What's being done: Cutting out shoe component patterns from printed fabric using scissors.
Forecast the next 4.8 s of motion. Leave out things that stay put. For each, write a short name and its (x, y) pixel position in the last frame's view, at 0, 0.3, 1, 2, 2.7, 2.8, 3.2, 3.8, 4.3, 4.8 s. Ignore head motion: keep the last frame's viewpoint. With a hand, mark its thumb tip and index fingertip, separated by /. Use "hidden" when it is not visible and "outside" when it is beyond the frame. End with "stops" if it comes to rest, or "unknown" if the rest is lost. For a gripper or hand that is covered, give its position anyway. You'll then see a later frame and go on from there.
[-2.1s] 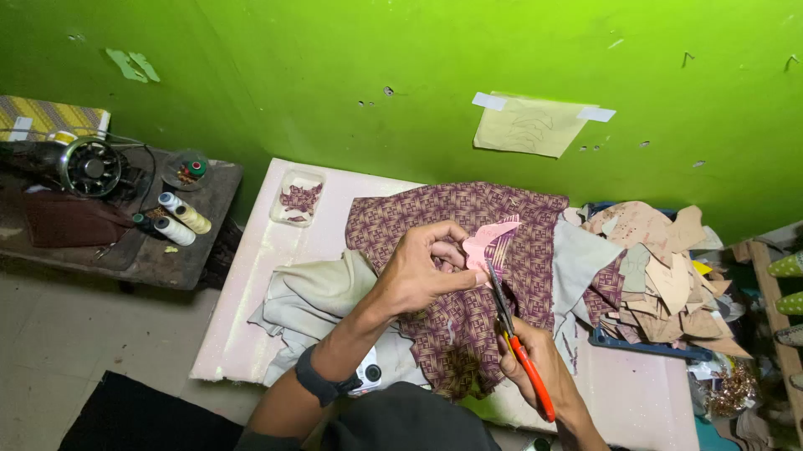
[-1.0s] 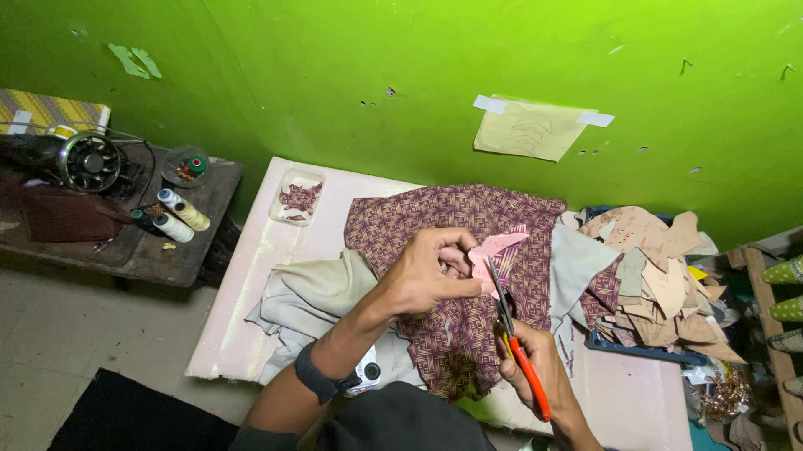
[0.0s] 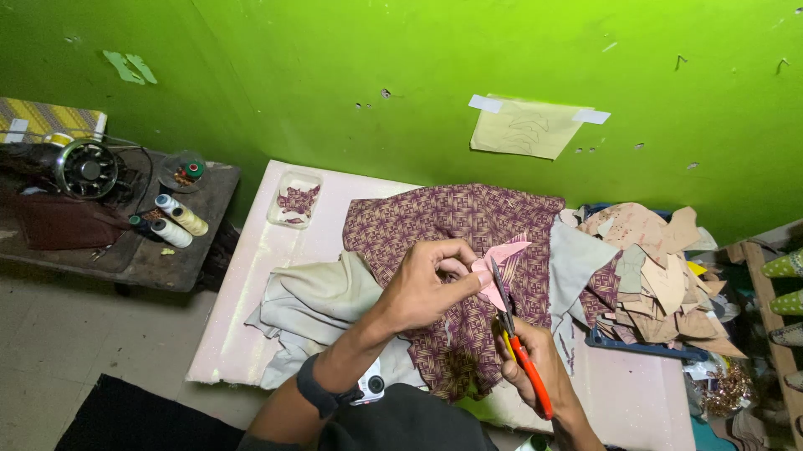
scissors with red and yellow handles: (513, 337) (513, 335) (516, 333) (528, 327) (575, 347) (585, 351) (641, 375) (652, 414) (652, 400) (642, 394)
pink paper template: (489, 267) (491, 267) (501, 278) (470, 260) (506, 307) (517, 310) (564, 322) (619, 342) (647, 352) (657, 353)
small purple printed fabric piece: (507, 264) (508, 265) (517, 263) (484, 246) (522, 295) (533, 299) (577, 307) (634, 329) (662, 340) (671, 341)
left hand: (486, 278)/(480, 275) (486, 278)/(482, 277) (497, 287)/(490, 291) (470, 268)/(463, 271) (511, 322)/(511, 307) (520, 317)/(521, 300) (559, 315)/(559, 305) (615, 332)/(613, 320) (645, 345)/(624, 332) (652, 342)/(632, 337)
right hand: (506, 364)/(509, 355) (512, 361)/(508, 356) (520, 368)/(504, 358) (515, 356)/(502, 338) (529, 327)/(549, 338) (539, 332)/(563, 342) (592, 370)/(614, 351) (655, 428)/(623, 418) (653, 425)/(621, 389) (635, 420)/(613, 375)

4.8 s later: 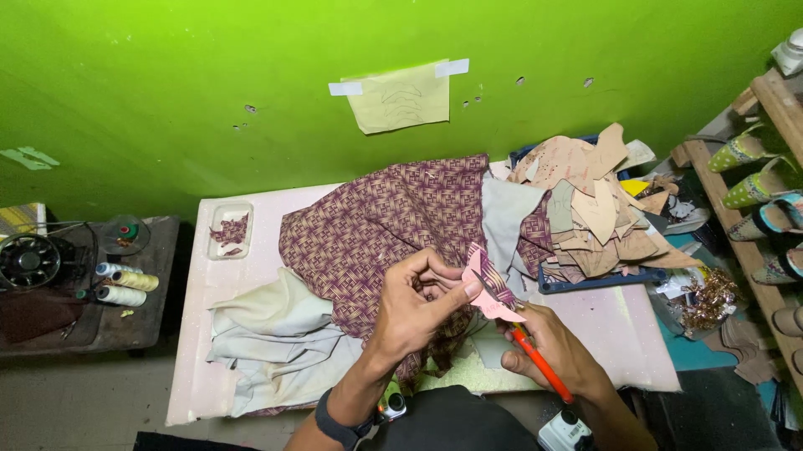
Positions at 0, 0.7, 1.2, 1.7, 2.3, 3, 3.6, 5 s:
scissors with red and yellow handles: (518, 332) (522, 330) (527, 332) (511, 343) (527, 339) (502, 336) (492, 333) (489, 331)
pink paper template: (481, 293) (452, 277) (436, 271) (428, 285) (421, 290) (452, 306) (456, 300) (460, 293)
small purple printed fabric piece: (492, 278) (463, 263) (447, 257) (439, 272) (432, 273) (465, 289) (465, 282) hidden
left hand: (473, 284)/(458, 284) (446, 272)/(443, 243) (427, 268)/(420, 244) (421, 282)/(416, 248) (412, 280)/(412, 250) (441, 296)/(443, 260) (448, 293)/(448, 250) (452, 286)/(447, 267)
right hand: (501, 360)/(502, 319) (514, 351)/(512, 334) (515, 358)/(524, 341) (508, 371)/(511, 348) (532, 362)/(530, 352) (507, 372)/(495, 346) (483, 353)/(483, 336) (481, 357)/(493, 344)

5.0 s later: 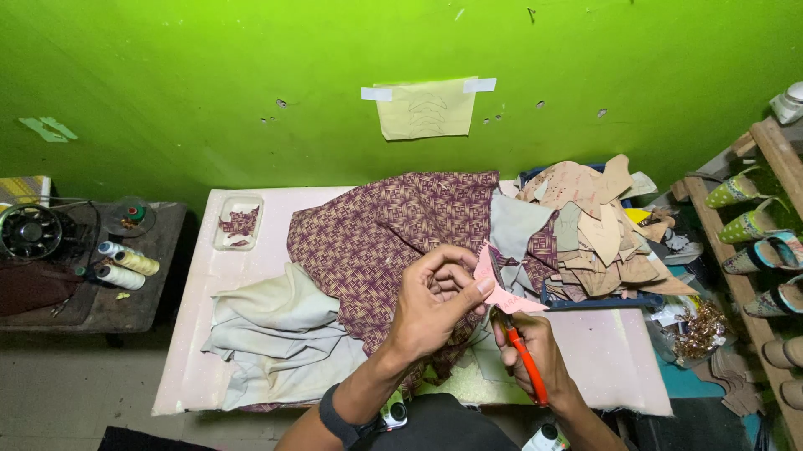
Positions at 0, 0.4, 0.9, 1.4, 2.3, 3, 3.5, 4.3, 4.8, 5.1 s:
scissors with red and yellow handles: (512, 333) (513, 333) (510, 330) (510, 329) (508, 327) (507, 324) (507, 325) (511, 325) (512, 322) (523, 315)
left hand: (487, 285)/(481, 266) (487, 285)/(479, 249) (485, 286)/(477, 255) (488, 288)/(479, 263) (487, 287)/(480, 250) (486, 286)/(481, 256) (489, 289)/(484, 257) (485, 288)/(482, 255) (496, 295)/(493, 259) (483, 288)/(479, 252)
right hand: (508, 357)/(511, 348) (513, 354)/(506, 346) (508, 352)/(499, 337) (511, 350)/(485, 318) (508, 345)/(487, 322) (507, 349)/(485, 316) (507, 347)/(483, 321) (509, 354)/(504, 341) (496, 336)/(497, 336) (525, 338)/(495, 316)

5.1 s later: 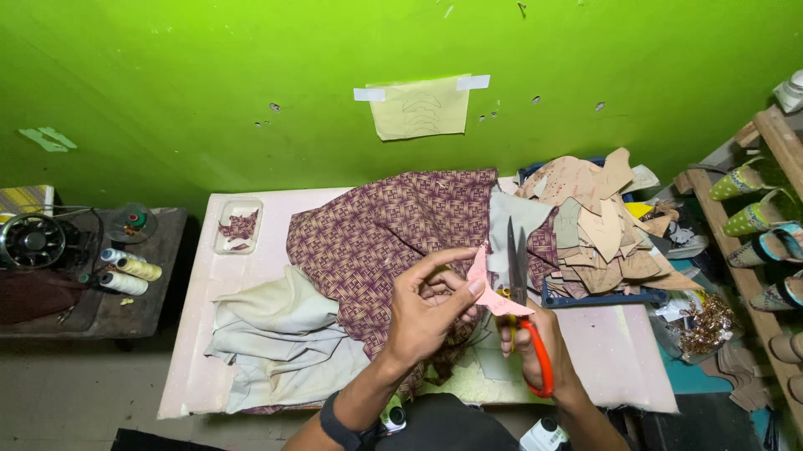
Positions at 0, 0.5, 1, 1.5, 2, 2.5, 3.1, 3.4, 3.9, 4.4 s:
scissors with red and yellow handles: (521, 313) (510, 322) (506, 319) (507, 320) (507, 320) (537, 305) (514, 301) (514, 317) (507, 325) (527, 304)
pink paper template: (486, 292) (466, 292) (473, 304) (474, 303) (478, 303) (471, 290) (461, 278) (460, 296) (473, 309) (486, 298)
left hand: (478, 287)/(474, 251) (458, 283)/(457, 251) (469, 296)/(470, 264) (468, 296)/(473, 264) (473, 297)/(471, 256) (466, 287)/(461, 267) (446, 286)/(442, 270) (436, 295)/(440, 296) (455, 315)/(451, 313) (472, 316)/(465, 317)
right hand: (521, 337)/(493, 315) (513, 343)/(493, 333) (508, 341)/(487, 322) (510, 349)/(481, 318) (506, 347)/(481, 298) (507, 318)/(512, 308) (497, 316)/(514, 305) (515, 333)/(523, 309) (507, 348)/(519, 338) (473, 323)/(476, 297)

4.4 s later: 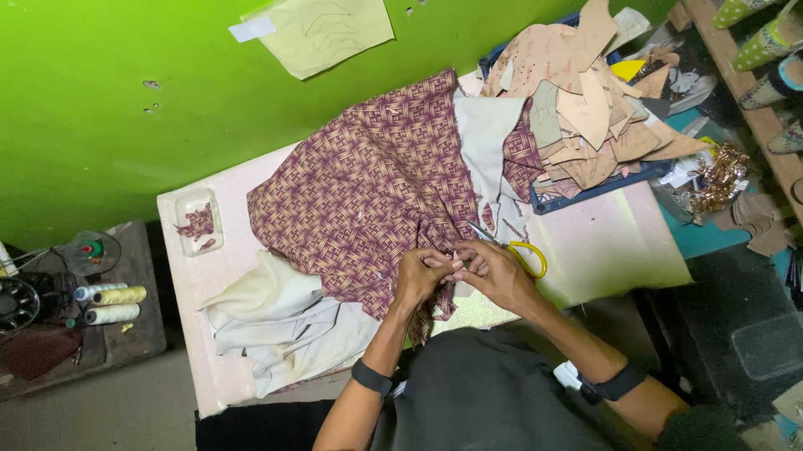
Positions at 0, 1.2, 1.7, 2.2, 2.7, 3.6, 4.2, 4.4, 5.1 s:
pink paper template: (455, 262) hidden (484, 313) stops
small purple printed fabric piece: (450, 266) (422, 275) (417, 278) (403, 245) (370, 196) hidden hidden hidden hidden
large purple printed fabric sheet: (373, 188) (373, 188) (373, 188) (373, 188) (373, 188) (405, 202) (368, 210) (377, 220) (359, 217)
left hand: (458, 263)/(452, 264) (408, 261)/(412, 263) (403, 275)/(399, 271) (380, 245)/(378, 242) (356, 221)/(345, 213) (400, 336)/(386, 335) (345, 313)/(351, 308) (320, 320)/(337, 306) (318, 251)/(329, 237)
right hand: (457, 276)/(456, 245) (440, 275)/(435, 253) (437, 273)/(441, 258) (417, 242)/(421, 230) (404, 198)/(414, 173) (463, 296)/(470, 277) (439, 317)/(436, 278) (460, 291)/(450, 267) (405, 333)/(411, 236)

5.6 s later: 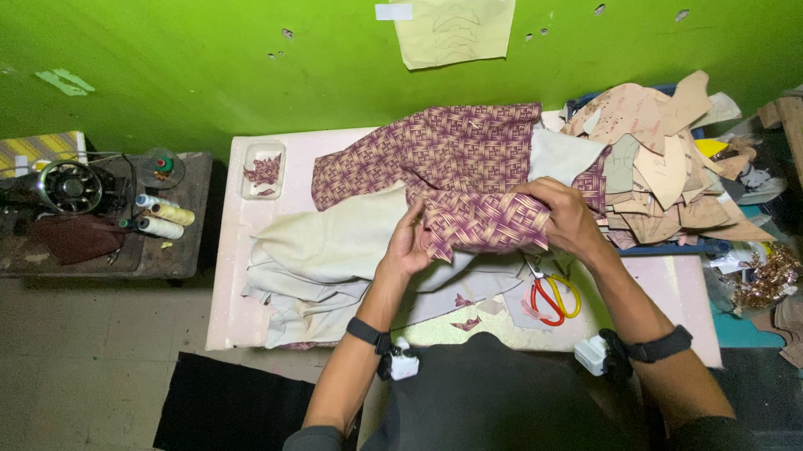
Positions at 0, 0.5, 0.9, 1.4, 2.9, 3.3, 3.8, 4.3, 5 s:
pink paper template: (531, 307) (531, 307) (531, 307) hidden (518, 274) (493, 265) (508, 257) (482, 264) (481, 272)
large purple printed fabric sheet: (445, 175) (448, 149) (456, 186) (456, 193) (465, 194) (481, 187) stops
left hand: (418, 199)/(444, 204) (408, 194)/(412, 183) (419, 268)/(422, 264) (450, 277)/(453, 278) (460, 266)/(469, 264) (453, 265)/(467, 265) (452, 265)/(465, 262) (451, 261)/(466, 260) (469, 267)/(467, 255)
right hand: (515, 217)/(514, 193) (526, 154)/(515, 138) (531, 241)/(529, 219) (529, 303)/(536, 294) (525, 269)/(523, 263) (499, 262)/(500, 253) (502, 259)/(503, 252) (493, 277)/(489, 264) (492, 279)/(485, 267)

